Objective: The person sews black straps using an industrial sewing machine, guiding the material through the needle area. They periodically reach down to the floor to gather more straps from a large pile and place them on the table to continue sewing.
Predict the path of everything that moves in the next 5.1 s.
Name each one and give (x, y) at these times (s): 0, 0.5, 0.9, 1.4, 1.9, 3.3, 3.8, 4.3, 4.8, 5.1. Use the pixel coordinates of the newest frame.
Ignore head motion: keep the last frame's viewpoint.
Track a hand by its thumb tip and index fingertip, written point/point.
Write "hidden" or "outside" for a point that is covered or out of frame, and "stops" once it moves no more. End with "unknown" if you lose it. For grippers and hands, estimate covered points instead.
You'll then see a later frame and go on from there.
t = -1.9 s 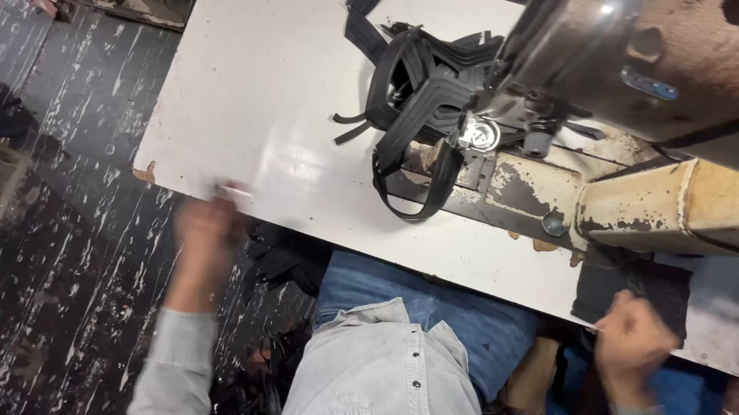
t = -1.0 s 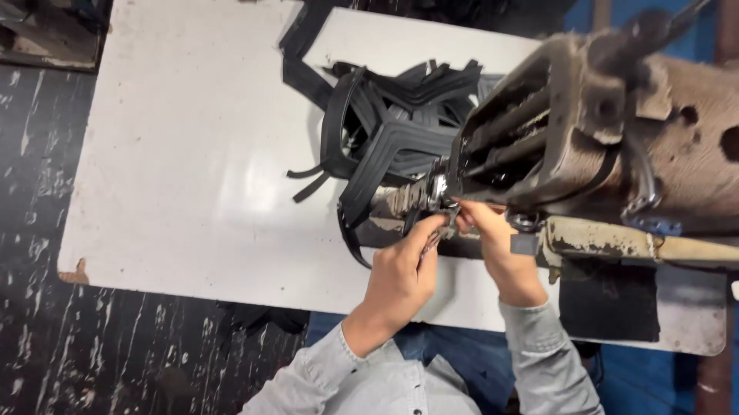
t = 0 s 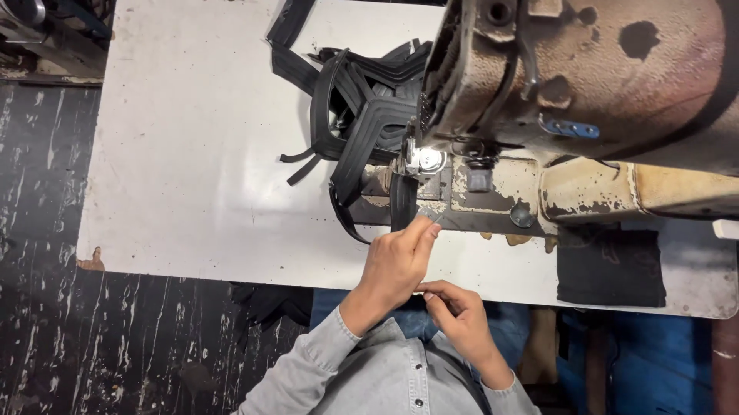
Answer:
purple thread snips: (428, 218) (505, 350) (513, 282) (467, 281) (540, 232) (567, 228) stops
black V-shaped strap: (360, 150) (360, 150) (360, 150) (360, 150) (360, 150) (360, 150) (396, 211) (415, 189) (411, 178) (410, 172)
left hand: (433, 229)/(429, 233) (517, 365)/(496, 348) (519, 298)/(524, 283) (469, 295)/(479, 269) (499, 291)/(515, 257) (373, 243)/(357, 219) (392, 236)/(383, 198) (416, 188)/(413, 156) (411, 182)/(408, 153) (410, 176)/(409, 148)
right hand: (429, 298)/(417, 292) (614, 281)/(582, 257) (602, 394)/(606, 388) (540, 226)/(551, 216) (566, 226)/(564, 223) (485, 206)/(474, 208) (446, 226)/(436, 213) (463, 179)/(457, 178) (440, 176)/(440, 163) (438, 174)/(437, 162)

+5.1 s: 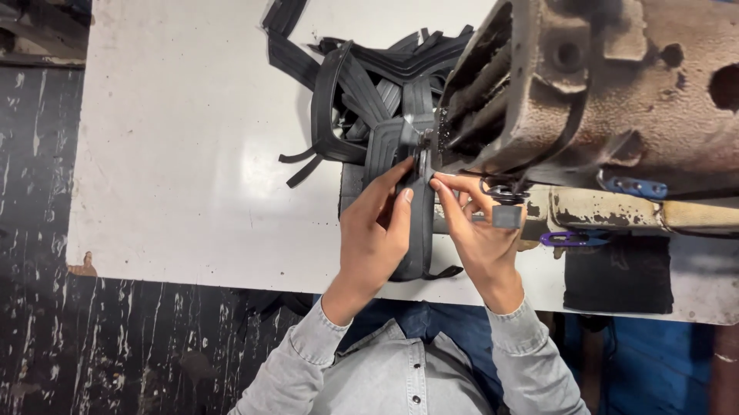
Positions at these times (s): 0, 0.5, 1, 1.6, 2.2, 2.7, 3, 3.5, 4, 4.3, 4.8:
black V-shaped strap: (406, 173) (403, 176) (408, 151) (404, 113) (392, 148) (404, 161) (407, 148) (393, 125) (416, 179) (414, 201) (417, 194)
left hand: (408, 191)/(406, 159) (399, 242)/(387, 191) (404, 196)/(397, 158) (403, 145)/(403, 138) (400, 168)/(406, 154) (402, 222)/(393, 185) (402, 184)/(396, 147) (402, 155)/(401, 140) (388, 145)/(418, 96) (410, 193)/(406, 154) (408, 195)/(403, 153)
right hand: (439, 189)/(438, 175) (431, 197)/(431, 178) (437, 191)/(434, 175) (467, 178)/(480, 170) (423, 187)/(422, 171) (432, 188)/(429, 173) (432, 186)/(431, 170) (453, 164)/(460, 149) (442, 210)/(454, 193) (407, 268)/(411, 258) (426, 262)/(428, 245)

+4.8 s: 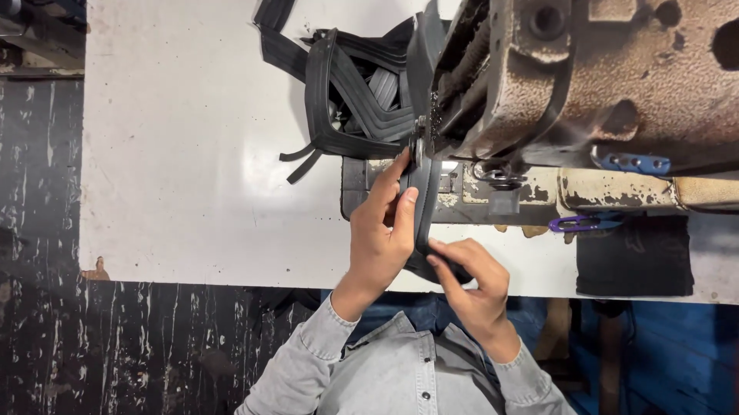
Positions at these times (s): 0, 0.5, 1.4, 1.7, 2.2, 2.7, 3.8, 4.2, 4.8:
black V-shaped strap: (423, 190) (429, 186) (426, 179) (422, 150) (420, 97) (403, 80) stops
tangled bunch of black straps: (360, 90) (360, 90) (360, 90) (360, 90) (360, 90) (337, 28) outside outside outside
black V-shaped strap: (276, 45) (276, 45) (276, 45) (276, 45) (276, 45) (273, 28) (293, 29) (311, 28) (343, 27)
left hand: (412, 192)/(405, 149) (415, 212)/(411, 175) (408, 207)/(405, 170) (404, 213)/(404, 180) (407, 156)/(409, 135) (385, 111)/(377, 71) (375, 36)/(360, 34) unknown
right hand: (433, 260)/(434, 242) (454, 210)/(452, 186) (427, 220)/(445, 175) (425, 222)/(443, 177) (439, 183)/(446, 153) (484, 239)/(484, 224) (481, 226)/(478, 220) (478, 129)/(493, 123) (483, 110)/(485, 111)

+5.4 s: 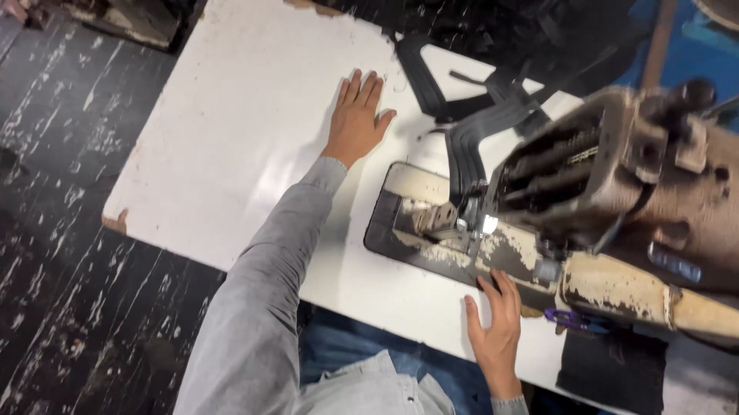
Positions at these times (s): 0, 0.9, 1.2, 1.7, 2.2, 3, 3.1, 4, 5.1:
left hand: (391, 112)/(378, 79) (398, 99)/(384, 74) (407, 99)/(398, 50) (379, 90)/(388, 72) (382, 90)/(392, 49) (383, 91)/(390, 35) (390, 95)/(401, 44) (410, 105)/(415, 84) (390, 56)/(376, 27)

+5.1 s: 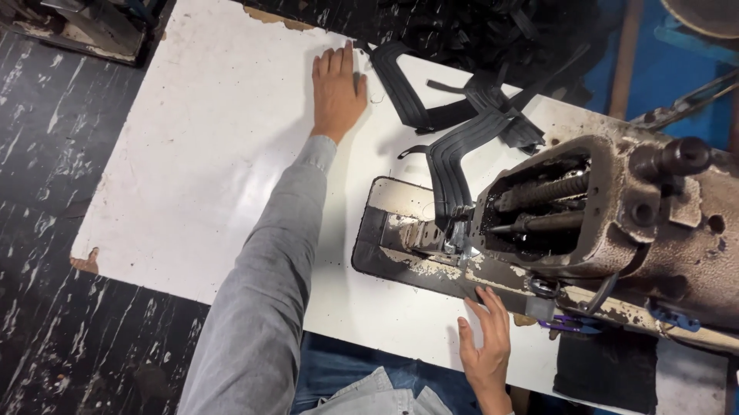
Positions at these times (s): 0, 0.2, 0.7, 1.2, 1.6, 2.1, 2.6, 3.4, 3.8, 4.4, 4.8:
left hand: (364, 75)/(347, 46) (360, 59)/(356, 47) (354, 63)/(358, 50) (366, 113)/(387, 95) (380, 107)/(396, 92) (379, 106)/(386, 74) (373, 93)/(379, 73) (379, 90)/(375, 55) (352, 98)/(354, 70) (363, 106)/(357, 88) (366, 93)/(360, 67)

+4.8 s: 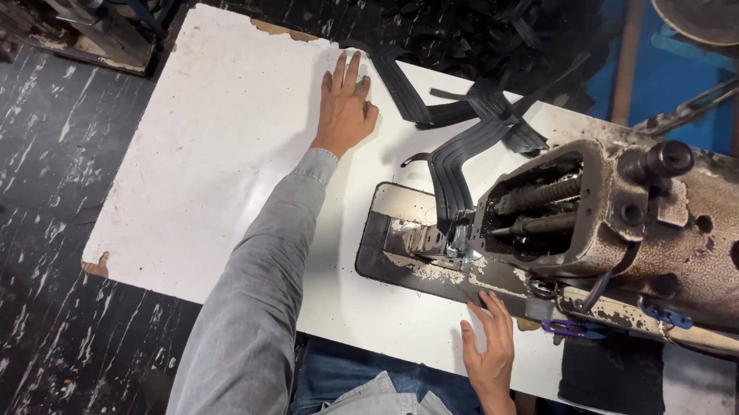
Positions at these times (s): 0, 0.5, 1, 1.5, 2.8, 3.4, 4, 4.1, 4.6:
black V-shaped strap: (402, 89) (402, 89) (404, 87) (441, 83) hidden hidden hidden hidden hidden
left hand: (367, 106)/(362, 81) (402, 132)/(403, 100) (416, 134)/(424, 118) (423, 157)/(433, 99) outside (323, 379)/(320, 386) (310, 352)/(310, 357) (311, 349)/(318, 352) (312, 344)/(306, 357)
right hand: (464, 321)/(470, 306) (466, 323)/(473, 307) (467, 327)/(474, 312) (467, 337)/(474, 323) outside/(347, 386) (352, 339)/(329, 311) (355, 336)/(345, 302) (355, 339)/(350, 301) (352, 333)/(345, 301)

